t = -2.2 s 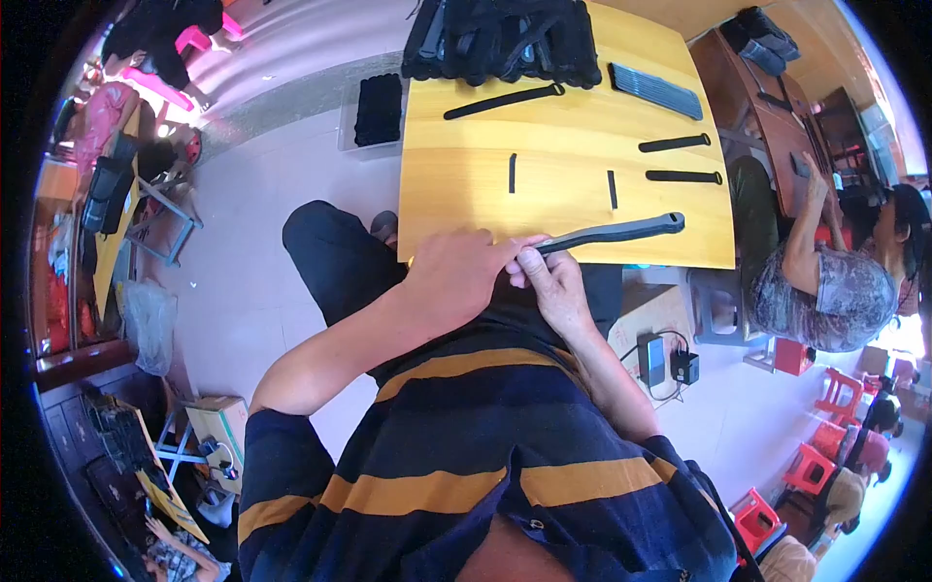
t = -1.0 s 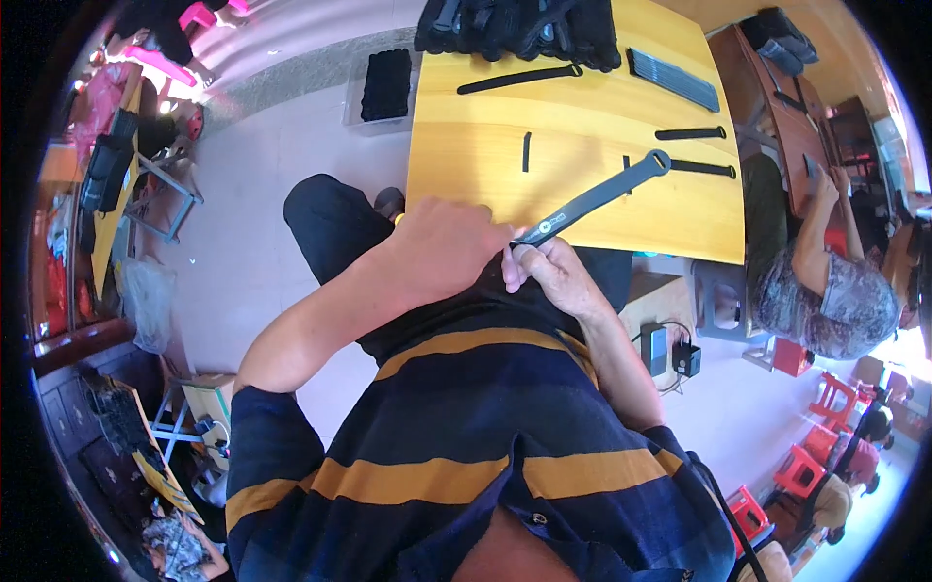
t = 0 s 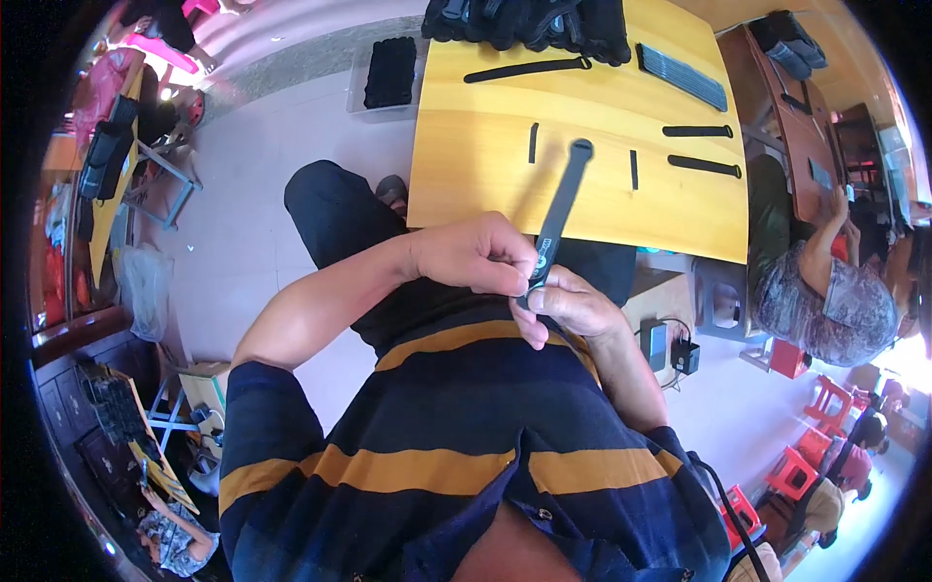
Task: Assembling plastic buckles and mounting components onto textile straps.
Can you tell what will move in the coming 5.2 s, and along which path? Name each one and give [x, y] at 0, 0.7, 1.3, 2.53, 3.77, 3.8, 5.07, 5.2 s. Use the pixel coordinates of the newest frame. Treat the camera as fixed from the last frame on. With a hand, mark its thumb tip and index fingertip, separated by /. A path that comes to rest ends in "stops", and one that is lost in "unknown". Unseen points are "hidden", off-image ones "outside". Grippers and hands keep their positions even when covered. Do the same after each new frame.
stack of grey-black straps with logo: [559, 215] [574, 187] [603, 178] [601, 190] [607, 191] [607, 191] [602, 184] [597, 184]
yellow-handled awl: [495, 288] [499, 264] [506, 231] [518, 217] [520, 237] stops
left hand: [528, 292]/[493, 290] [523, 283]/[504, 280] [529, 242]/[529, 241] [532, 238]/[537, 235] [536, 254]/[539, 250] [536, 254]/[539, 249] [532, 258]/[532, 255] [532, 259]/[529, 257]
right hand: [534, 297]/[532, 325] [545, 273]/[530, 286] [541, 250]/[533, 256] [558, 238]/[534, 258] [561, 255]/[532, 267] [560, 255]/[531, 267] [546, 260]/[534, 273] [546, 260]/[534, 276]

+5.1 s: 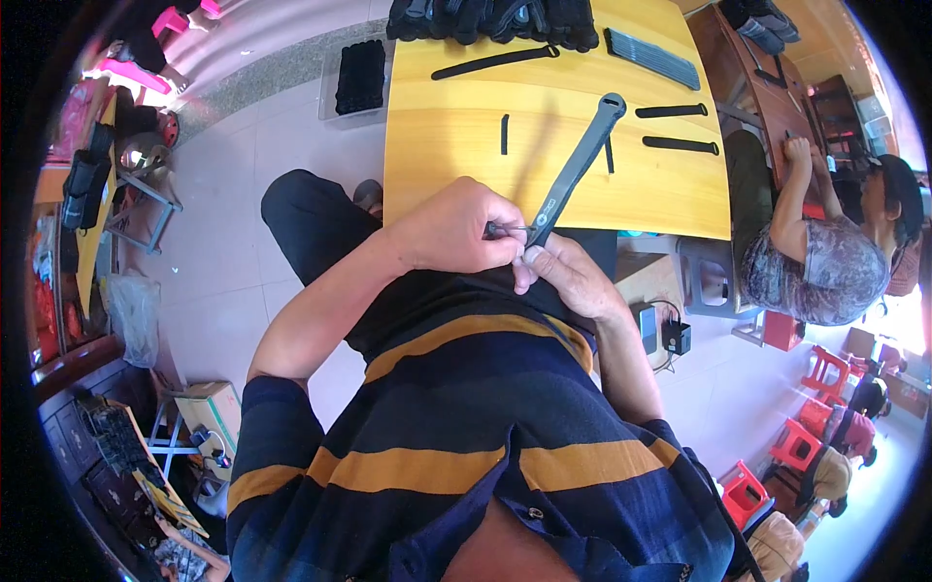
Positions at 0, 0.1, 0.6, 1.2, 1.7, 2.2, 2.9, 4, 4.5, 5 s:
stack of grey-black straps with logo: [575, 169] [571, 170] [562, 172] [553, 198] [555, 201] [552, 201] [552, 202] [553, 211] stops
yellow-handled awl: [498, 228] [497, 230] [499, 232] [485, 214] [465, 193] [455, 208] [461, 209] stops
left hand: [510, 248]/[511, 245] [511, 249]/[507, 248] [504, 251]/[501, 252] [477, 216]/[475, 211] [461, 204]/[457, 202] [449, 208]/[458, 209] [450, 211]/[460, 209] [453, 215]/[458, 218] [454, 213]/[462, 213] [451, 226]/[461, 220]
right hand: [525, 249]/[515, 264] [525, 249]/[515, 267] [517, 252]/[506, 264] [520, 239]/[537, 236] [513, 218]/[514, 201] [514, 217]/[514, 201] [514, 217]/[514, 204] [504, 220]/[503, 210] stops

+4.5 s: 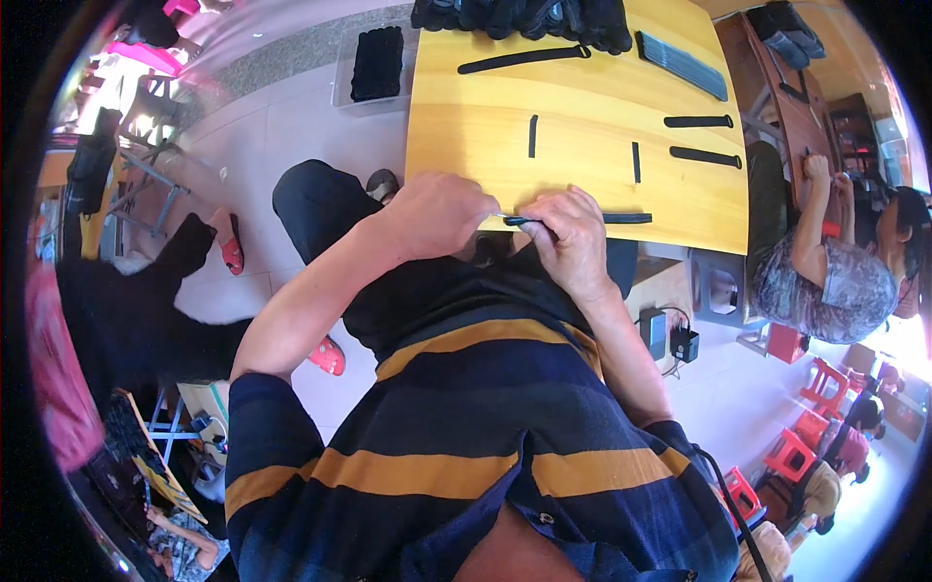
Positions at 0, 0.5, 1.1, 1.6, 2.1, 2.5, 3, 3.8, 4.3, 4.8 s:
yellow-handled awl: [488, 214] [485, 214] [483, 212] [482, 203] [485, 206] [486, 206] [489, 206] [507, 203] stops
left hand: [476, 214]/[484, 214] [473, 227]/[483, 221] [476, 225]/[480, 217] [460, 212]/[473, 203] [473, 211]/[483, 204] [476, 212]/[481, 209] [477, 209]/[488, 203] [495, 213]/[494, 211] stops
right hand: [525, 225]/[529, 215] [527, 224]/[528, 218] [528, 222]/[528, 215] [521, 213]/[523, 205] [523, 213]/[526, 205] [524, 215]/[526, 207] [547, 222]/[552, 208] [539, 217]/[545, 207] stops

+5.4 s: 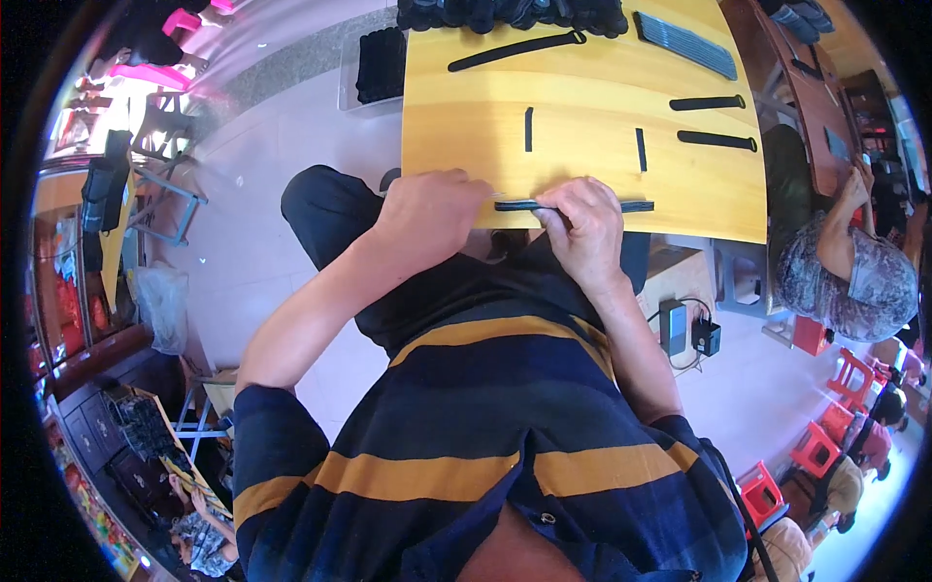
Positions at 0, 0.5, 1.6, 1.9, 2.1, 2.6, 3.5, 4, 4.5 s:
stack of grey-black straps with logo: [574, 205] [573, 208] [570, 206] [572, 206] [573, 205] [576, 205] [615, 183] [605, 185] [560, 153]
yellow-handled awl: [486, 199] [484, 203] [481, 201] [482, 201] [484, 204] hidden hidden [519, 235] [524, 234]
left hand: [469, 212]/[469, 207] [466, 216]/[470, 210] [467, 212]/[468, 208] [468, 216]/[471, 211] [472, 218]/[479, 210] [474, 215]/[492, 199] [512, 233]/[532, 231] [511, 234]/[524, 243] [511, 228]/[530, 237]
right hand: [541, 209]/[546, 207] [544, 211]/[549, 203] [525, 212]/[531, 199] [511, 213]/[518, 206] [511, 212]/[517, 205] [511, 208]/[517, 200] [543, 237]/[544, 229] [535, 250]/[532, 243] [539, 242]/[532, 242]

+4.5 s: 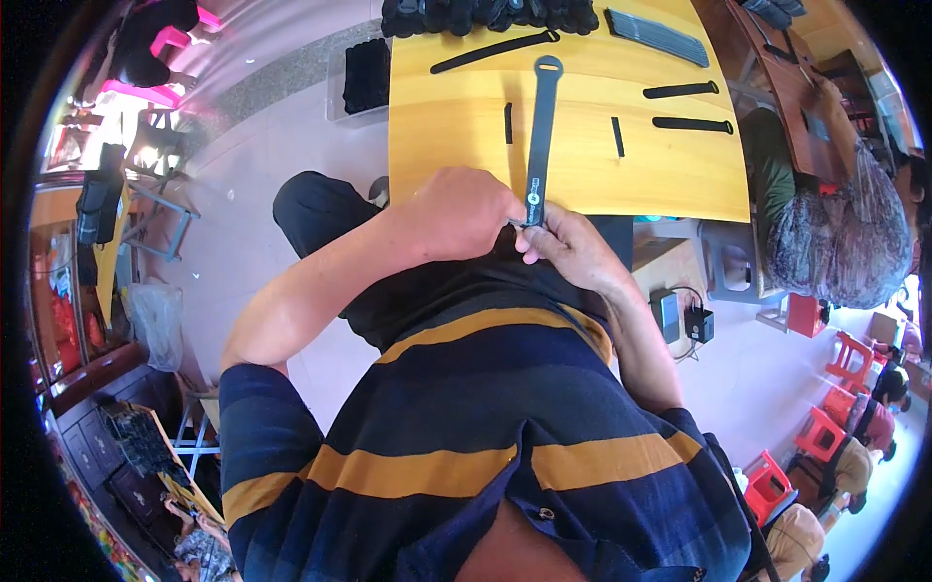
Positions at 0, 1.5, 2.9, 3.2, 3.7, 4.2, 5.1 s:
stack of grey-black straps with logo: [540, 143] [572, 212] [501, 186] [522, 141] [557, 181] [555, 186] [540, 187]
yellow-handled awl: [510, 221] [170, 164] [628, 110] [532, 203] [510, 259] [488, 265] [472, 265]
black strap with buckle: hidden [157, 97] [699, 161] stops
left hand: [496, 216]/[516, 225] [134, 128]/[136, 154] [639, 126]/[611, 119] [553, 212]/[557, 190] [532, 257]/[541, 236] [516, 257]/[522, 243] [492, 260]/[490, 250]
right hand: [525, 230]/[518, 231] [603, 281]/[602, 297] [521, 257]/[514, 267] [531, 238]/[518, 253] [551, 248]/[525, 260] [530, 248]/[513, 264] [499, 244]/[493, 269]

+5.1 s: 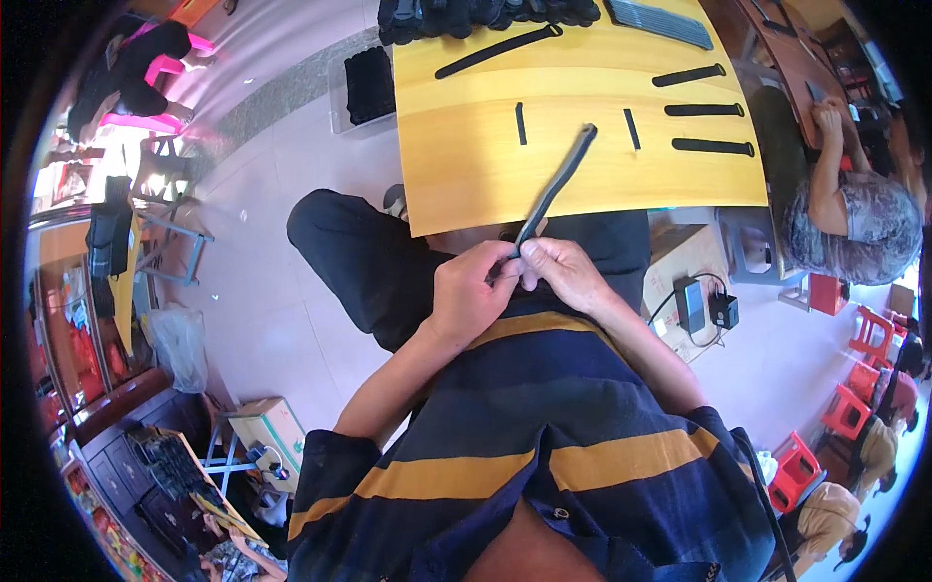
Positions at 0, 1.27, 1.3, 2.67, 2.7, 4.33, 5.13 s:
stack of grey-black straps with logo: [556, 186] [542, 202] [541, 202] [564, 205] [561, 204] hidden [562, 193]
yellow-handled awl: [495, 271] [486, 250] [486, 250] [489, 228] [487, 226] [484, 192] [485, 191]
left hand: [515, 264]/[512, 254] [502, 265]/[505, 258] [502, 266]/[504, 259] [495, 227]/[499, 211] [491, 222]/[497, 205] [474, 202]/[487, 189] [478, 200]/[487, 191]
right hand: [521, 248]/[516, 273] [510, 274]/[507, 280] [509, 274]/[508, 280] [519, 229]/[518, 245] [516, 235]/[519, 244] unknown

